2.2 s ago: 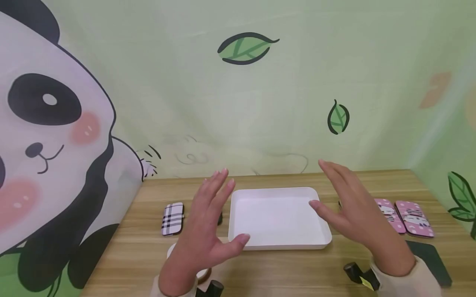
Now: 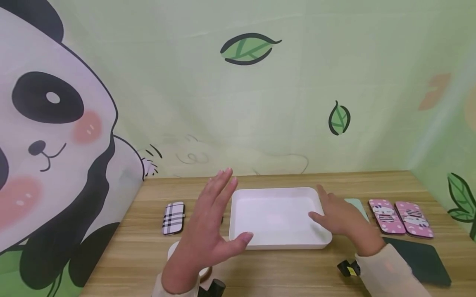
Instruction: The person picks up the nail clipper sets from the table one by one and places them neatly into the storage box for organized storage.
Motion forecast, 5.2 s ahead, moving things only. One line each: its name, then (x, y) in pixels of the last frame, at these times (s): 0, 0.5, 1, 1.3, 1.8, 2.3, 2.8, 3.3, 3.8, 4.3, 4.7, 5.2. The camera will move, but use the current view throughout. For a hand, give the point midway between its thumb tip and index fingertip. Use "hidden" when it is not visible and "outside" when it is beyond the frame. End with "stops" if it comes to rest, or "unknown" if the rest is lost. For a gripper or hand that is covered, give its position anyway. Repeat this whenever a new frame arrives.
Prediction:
left hand: (240, 201) (241, 201) (241, 202) (242, 202) (242, 203) (227, 201) (220, 210) (211, 225) (207, 237) (204, 244) (203, 249) (204, 250)

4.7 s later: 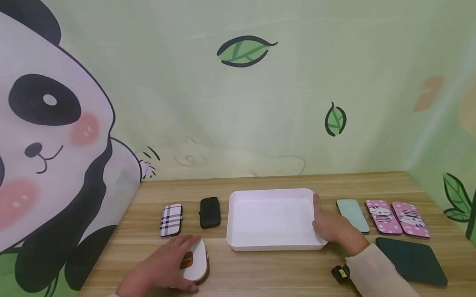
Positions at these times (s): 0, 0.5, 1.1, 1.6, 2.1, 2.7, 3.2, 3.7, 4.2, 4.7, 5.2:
cream and brown square nail clipper case: (187, 262) (188, 261) (188, 262) (188, 261) (189, 260) (194, 250) (206, 237) (209, 234) (229, 223) (243, 217) (251, 213)
left hand: (201, 251) (202, 252) (201, 252) (199, 254) (199, 254) (205, 241) (213, 229) (215, 226) (233, 215) (245, 211) (254, 210)

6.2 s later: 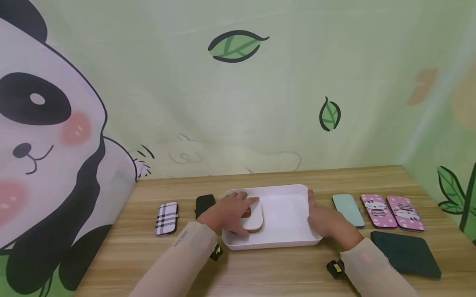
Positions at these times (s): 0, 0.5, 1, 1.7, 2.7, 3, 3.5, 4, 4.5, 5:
left hand: (251, 210) (251, 211) (249, 209) (248, 207) (248, 208) (242, 207) (232, 198) (222, 197) (211, 199) (198, 202)

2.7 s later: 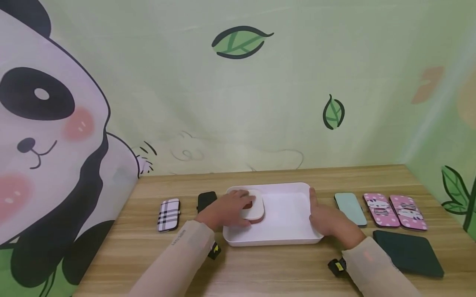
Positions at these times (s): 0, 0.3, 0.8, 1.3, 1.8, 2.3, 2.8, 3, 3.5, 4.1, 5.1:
left hand: (249, 206) (244, 205) (234, 196) (224, 195) (213, 196) (200, 199) (190, 199) (186, 200) (179, 204) stops

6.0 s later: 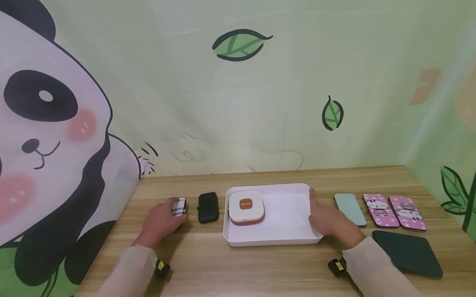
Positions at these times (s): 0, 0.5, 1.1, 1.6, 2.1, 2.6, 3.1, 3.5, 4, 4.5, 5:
plaid nail clipper case: (175, 210) (183, 206) (199, 201) (211, 199) (226, 197) (243, 197) (257, 199) (266, 200) (275, 203) (280, 205) (279, 209)
left hand: (184, 203) (191, 199) (205, 194) (215, 192) (228, 191) (244, 191) (257, 192) (265, 193) (272, 196) (277, 198) (277, 202)

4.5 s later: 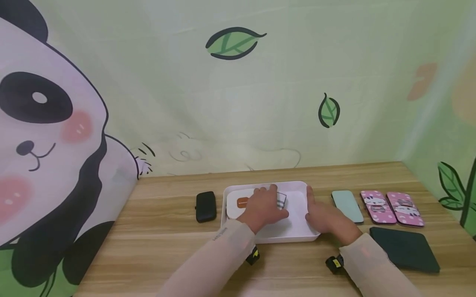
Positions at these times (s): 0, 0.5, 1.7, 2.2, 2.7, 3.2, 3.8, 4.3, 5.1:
plaid nail clipper case: (277, 204) (277, 207) (278, 213) (278, 214) (274, 209) (274, 206) stops
left hand: (274, 196) (275, 201) (277, 210) (279, 209) (278, 206) (277, 203) (277, 203) (273, 203) (252, 185)

